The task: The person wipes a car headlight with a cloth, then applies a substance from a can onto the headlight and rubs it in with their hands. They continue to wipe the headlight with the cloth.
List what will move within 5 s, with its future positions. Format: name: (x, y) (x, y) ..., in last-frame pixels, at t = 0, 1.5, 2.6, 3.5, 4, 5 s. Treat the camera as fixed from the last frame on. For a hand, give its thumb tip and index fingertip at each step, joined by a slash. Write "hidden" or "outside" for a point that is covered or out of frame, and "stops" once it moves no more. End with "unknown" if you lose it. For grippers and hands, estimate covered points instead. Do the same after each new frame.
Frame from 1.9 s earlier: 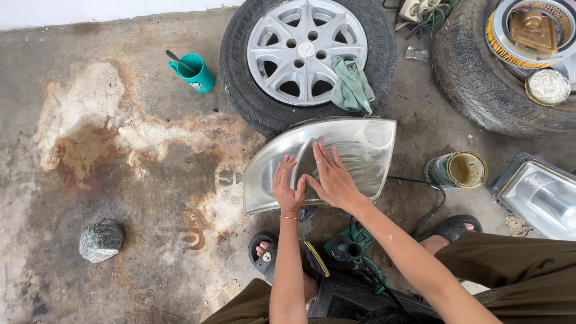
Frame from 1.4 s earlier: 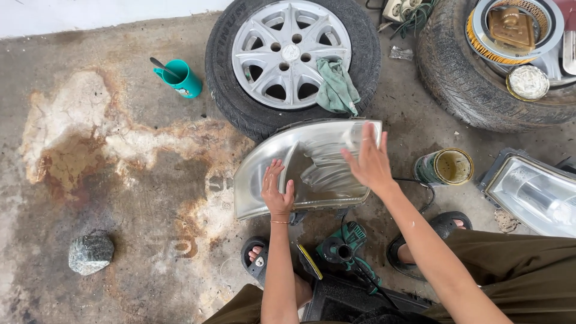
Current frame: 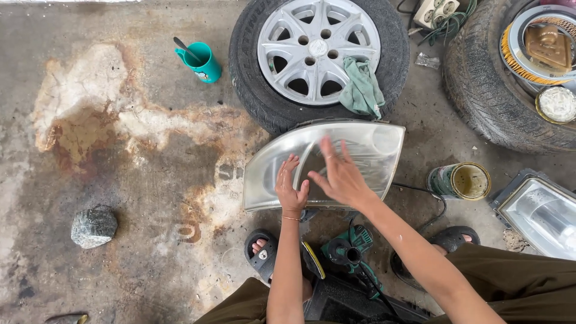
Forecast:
left hand: (308, 180)/(300, 162) (300, 176)/(300, 166) (301, 169)/(297, 166) (430, 191)/(429, 180) (394, 188)/(393, 176) (241, 168)/(243, 159)
right hand: (307, 175)/(323, 138) (348, 216)/(348, 179) (381, 173)/(405, 146) (442, 183)/(444, 177) (452, 182)/(448, 175) (326, 205)/(316, 200)

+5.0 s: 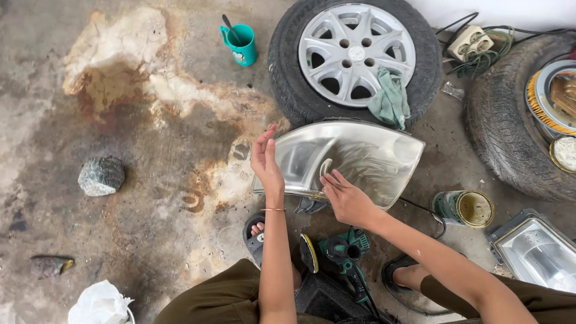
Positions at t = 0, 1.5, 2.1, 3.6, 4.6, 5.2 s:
left hand: (270, 140)/(273, 133) (286, 141)/(288, 137) (287, 142)/(289, 138) (310, 147)/(312, 143) (356, 166)/(355, 161) (367, 176)/(367, 170)
right hand: (335, 198)/(327, 192) (319, 202)/(310, 160) (314, 226)/(301, 192) (363, 147)/(381, 119) (395, 165)/(427, 153) (359, 184)/(393, 162)

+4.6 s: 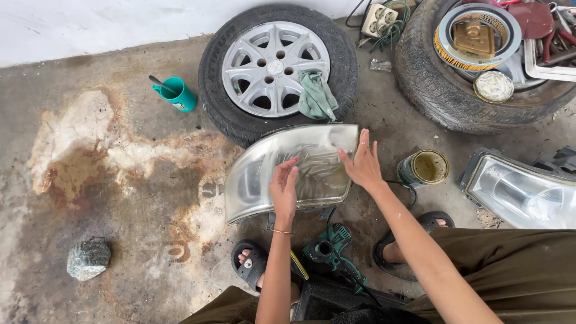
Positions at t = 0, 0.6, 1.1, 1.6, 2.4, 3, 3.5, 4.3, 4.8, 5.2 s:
left hand: (295, 168)/(295, 163) (308, 174)/(308, 168) (306, 174)/(305, 168) (305, 173)/(305, 169) (282, 174)/(283, 169) (275, 172)/(277, 167) (267, 171)/(268, 166) (276, 172)/(278, 166) stops
right hand: (337, 152)/(364, 131) (308, 182)/(334, 150) (319, 190)/(347, 167) (316, 215)/(335, 187) (314, 187)/(330, 153) (302, 174)/(320, 141) (289, 230)/(280, 190) (334, 229)/(316, 203) (324, 216)/(320, 182) (308, 222)/(299, 190)

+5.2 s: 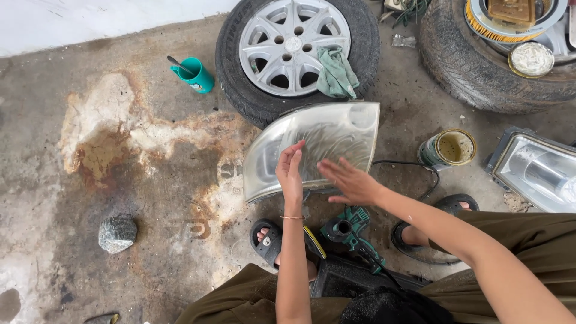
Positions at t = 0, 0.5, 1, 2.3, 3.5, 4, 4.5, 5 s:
left hand: (298, 150)/(301, 145) (296, 149)/(299, 143) (291, 148)/(295, 144) (234, 158)/(239, 152) (233, 165)/(237, 157) (238, 164)/(242, 157) (250, 159)/(253, 152) (252, 159)/(256, 153)
right hand: (326, 200)/(317, 168) (312, 214)/(298, 196) (312, 169)/(327, 135) (247, 160)/(258, 127) (266, 219)/(268, 176) (278, 230)/(274, 191) (282, 230)/(273, 192) (270, 202)/(267, 162)

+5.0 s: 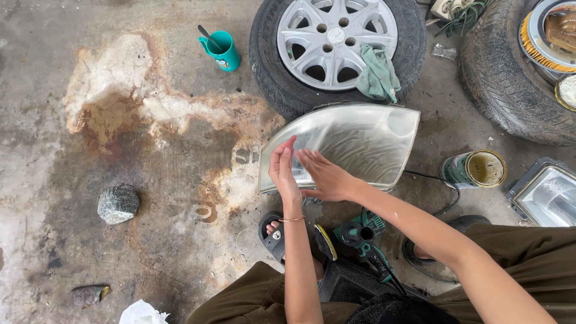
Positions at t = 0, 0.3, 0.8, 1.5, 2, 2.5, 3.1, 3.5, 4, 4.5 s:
light green cloth: (378, 75) (378, 75) (378, 75) (378, 75) (378, 75) (378, 75) (378, 75) (385, 63) (450, 94) (486, 142)
left hand: (286, 149)/(290, 143) (277, 148)/(282, 141) (267, 146)/(272, 138) (266, 153)/(270, 144) (273, 152)/(277, 144) (273, 152)/(277, 143) (364, 95)/(360, 95) (394, 72)/(393, 75) (464, 117)/(474, 89) (498, 155)/(508, 154)
right hand: (295, 197)/(296, 154) (293, 139)/(321, 108) (277, 162)/(289, 123) (286, 200)/(276, 168) (292, 195)/(286, 177) (299, 194)/(295, 183) (423, 74)/(414, 70) (471, 67)/(438, 68) (552, 86)/(497, 51) outside/(533, 96)

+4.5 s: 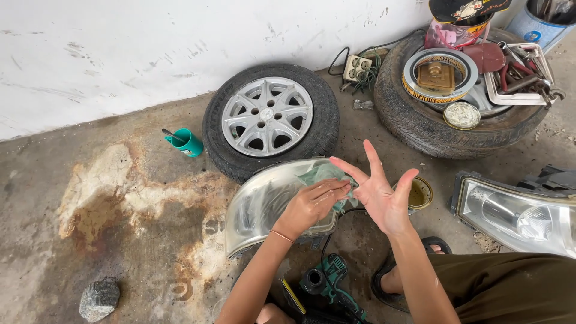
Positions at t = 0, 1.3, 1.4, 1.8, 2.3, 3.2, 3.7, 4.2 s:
light green cloth: (328, 183) (350, 199) (347, 201) (357, 195) (326, 195) (339, 210) (344, 172) (332, 181)
left hand: (341, 189)/(349, 187) (344, 193)/(351, 189) (330, 191)/(339, 187) (340, 175)/(344, 177) (317, 171)/(319, 174) (349, 188)/(347, 180) (332, 186)/(330, 169) (331, 187)/(322, 173)
right hand: (421, 173)/(365, 141) (441, 197)/(393, 149) (460, 191)/(409, 137) (368, 216)/(377, 157) (392, 207)/(374, 166) (354, 193)/(338, 171) (366, 176)/(366, 151) (383, 194)/(356, 167)

